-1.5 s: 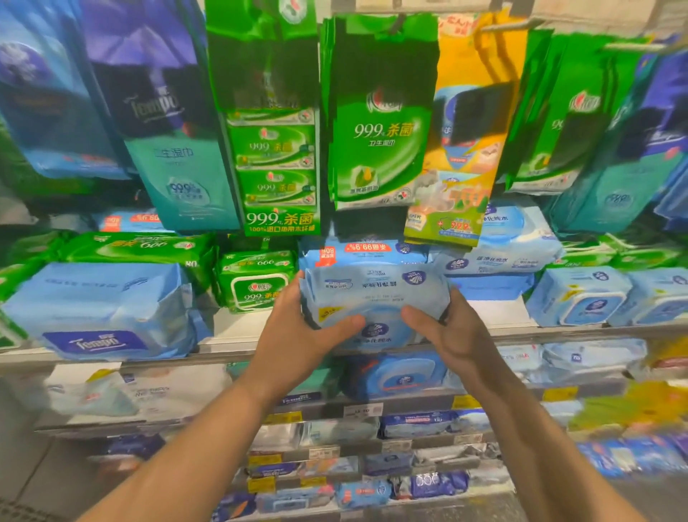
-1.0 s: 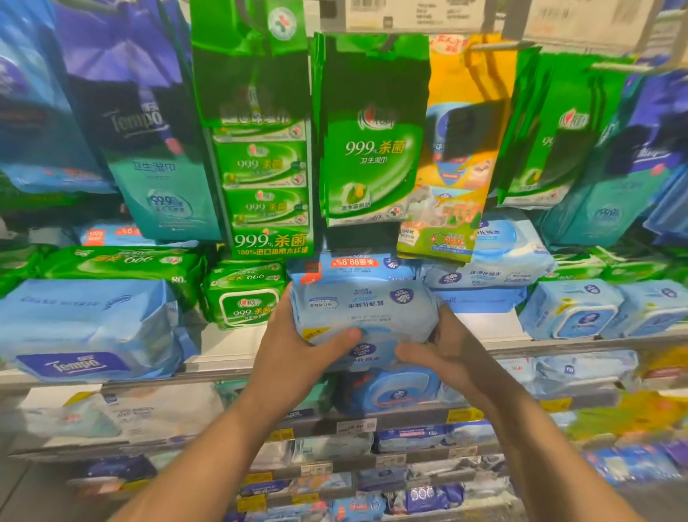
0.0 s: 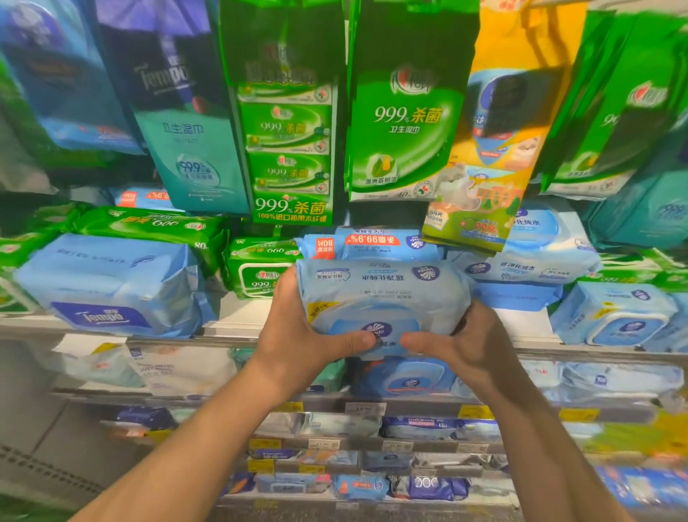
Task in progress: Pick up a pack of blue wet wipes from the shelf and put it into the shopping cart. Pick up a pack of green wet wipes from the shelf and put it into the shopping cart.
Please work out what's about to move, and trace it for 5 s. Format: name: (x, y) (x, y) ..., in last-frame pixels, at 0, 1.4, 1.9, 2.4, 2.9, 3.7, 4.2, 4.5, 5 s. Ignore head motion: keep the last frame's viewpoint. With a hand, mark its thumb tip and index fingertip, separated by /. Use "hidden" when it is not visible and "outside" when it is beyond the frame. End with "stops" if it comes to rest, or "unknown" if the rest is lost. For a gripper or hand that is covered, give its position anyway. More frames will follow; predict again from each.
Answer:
light blue Vinda wet wipes bundle: (381, 298) hidden hidden hidden hidden outside outside outside outside

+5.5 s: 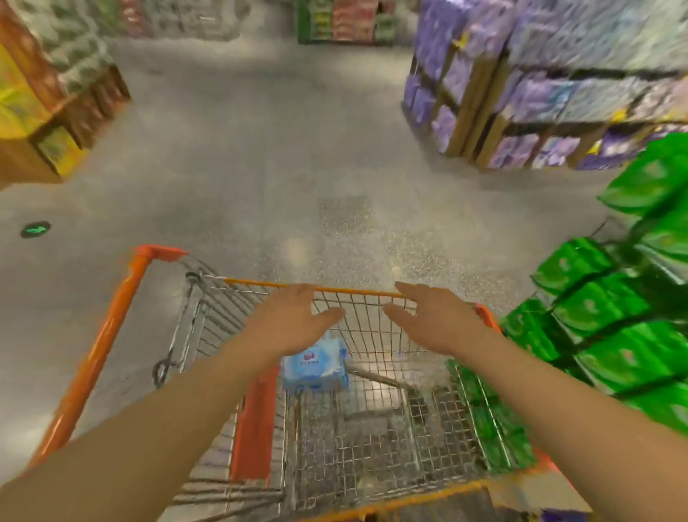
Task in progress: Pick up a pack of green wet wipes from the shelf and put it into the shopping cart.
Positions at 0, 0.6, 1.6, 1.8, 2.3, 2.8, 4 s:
left hand: (347, 308)/(316, 284) (652, 398)/(577, 279) unknown
right hand: (385, 304)/(397, 278) outside unknown

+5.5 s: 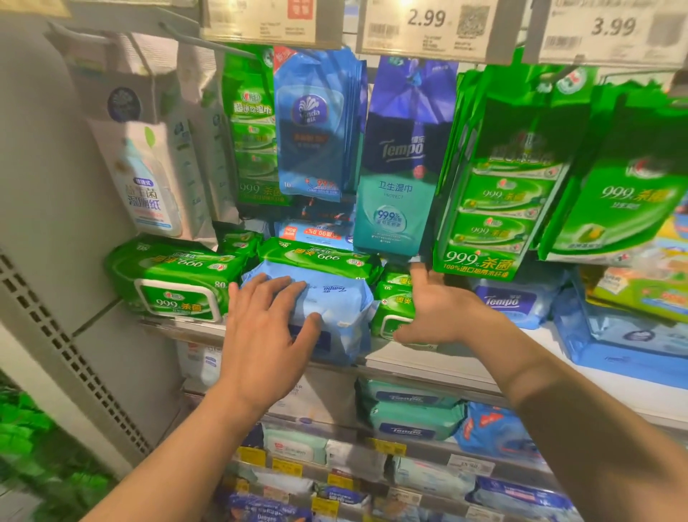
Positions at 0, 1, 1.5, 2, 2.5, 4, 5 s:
small green wet wipes pack: (399, 303) (428, 433) outside hidden hidden outside outside
left hand: (315, 314)/(305, 290) (399, 435)/(374, 373) outside unknown
right hand: (392, 332)/(414, 262) (424, 478)/(402, 392) outside unknown

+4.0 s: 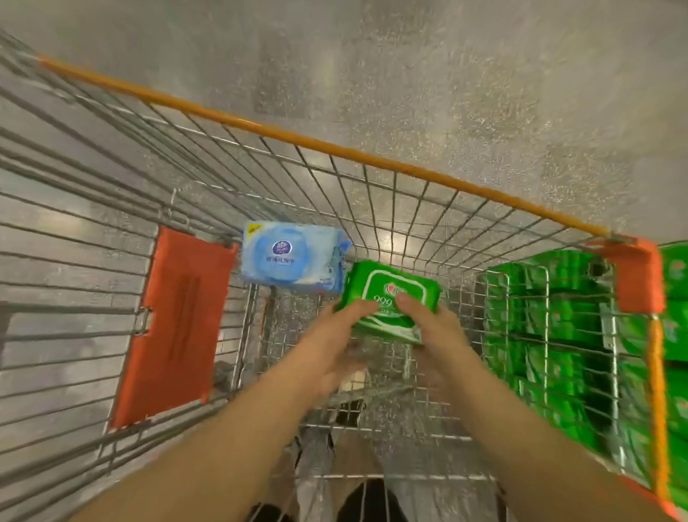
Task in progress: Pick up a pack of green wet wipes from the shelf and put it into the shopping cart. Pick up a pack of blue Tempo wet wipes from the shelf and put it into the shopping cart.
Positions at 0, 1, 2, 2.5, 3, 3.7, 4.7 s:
small green wet wipes pack: (390, 300) (372, 267) (371, 271) (371, 271) (371, 271) hidden hidden
left hand: (382, 308)/(372, 304) (367, 272)/(362, 275) (391, 280)/(390, 290) (559, 256)/(411, 137) unknown
right hand: (391, 299)/(394, 290) (377, 266)/(381, 266) (424, 276)/(413, 277) (599, 239)/(599, 165) unknown

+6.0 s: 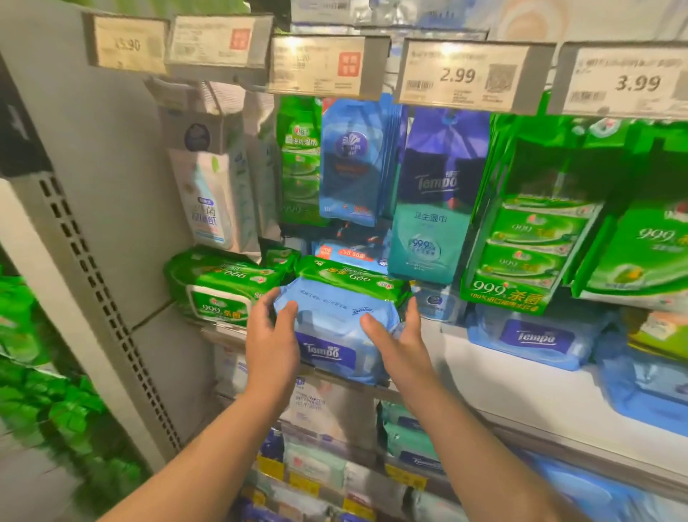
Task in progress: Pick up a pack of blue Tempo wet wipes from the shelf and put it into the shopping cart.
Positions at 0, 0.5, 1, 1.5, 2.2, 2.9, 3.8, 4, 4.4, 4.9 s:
blue Tempo wet wipes pack: (333, 328) (341, 326) (359, 335) (385, 339) (383, 348) (287, 459) outside outside outside outside
large green 999 wet wipes pack: (354, 280) (353, 278) (370, 283) (395, 285) (391, 285) (277, 365) outside outside outside outside
left hand: (290, 299)/(285, 285) (303, 277)/(308, 284) (329, 297)/(339, 294) (355, 284)/(339, 272) (347, 300)/(358, 298) (202, 417)/(213, 388) unknown
right hand: (361, 315)/(409, 292) (357, 317)/(404, 291) (375, 320)/(415, 296) (411, 318)/(453, 301) (428, 312)/(449, 292) (347, 366)/(331, 334) outside outside outside outside

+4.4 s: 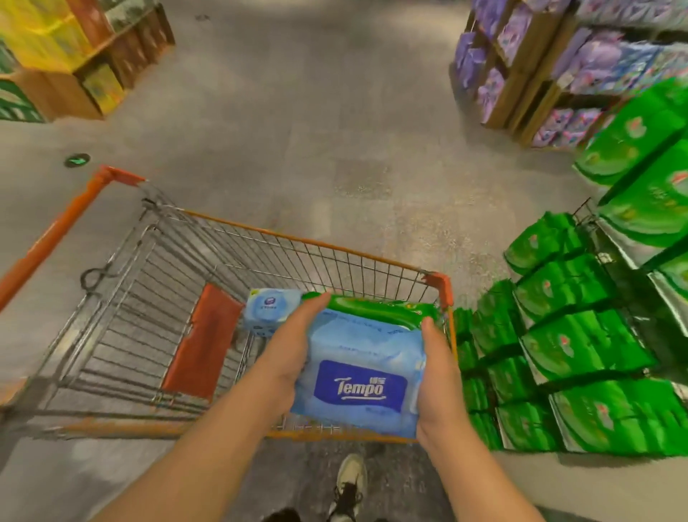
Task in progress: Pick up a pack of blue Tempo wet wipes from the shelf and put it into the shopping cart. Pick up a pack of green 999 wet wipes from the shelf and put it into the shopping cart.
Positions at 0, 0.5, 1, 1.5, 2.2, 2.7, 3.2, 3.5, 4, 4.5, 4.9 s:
blue Tempo wet wipes pack: (361, 372) (366, 359) (372, 343) (376, 339) (374, 340) (374, 326) (374, 320) stops
large green 999 wet wipes pack: (374, 310) (382, 343) (385, 339) stops
left hand: (334, 296)/(347, 327) (347, 301)/(354, 325) (350, 299)/(360, 319) (364, 311)/(363, 322) (365, 316)/(357, 340) (358, 319)/(362, 324) (350, 310)/(364, 317) (354, 303)/(372, 316) (375, 285)/(370, 308) (404, 290)/(371, 230) (522, 442)/(493, 288)
right hand: (416, 324)/(405, 329) (403, 328)/(386, 341) (396, 312)/(387, 329) (406, 305)/(397, 325) (381, 330)/(394, 332) (390, 315)/(400, 320) (397, 324)/(392, 327) (396, 317)/(390, 329) (398, 313)/(391, 322) (437, 279)/(446, 267) (601, 449)/(632, 386)

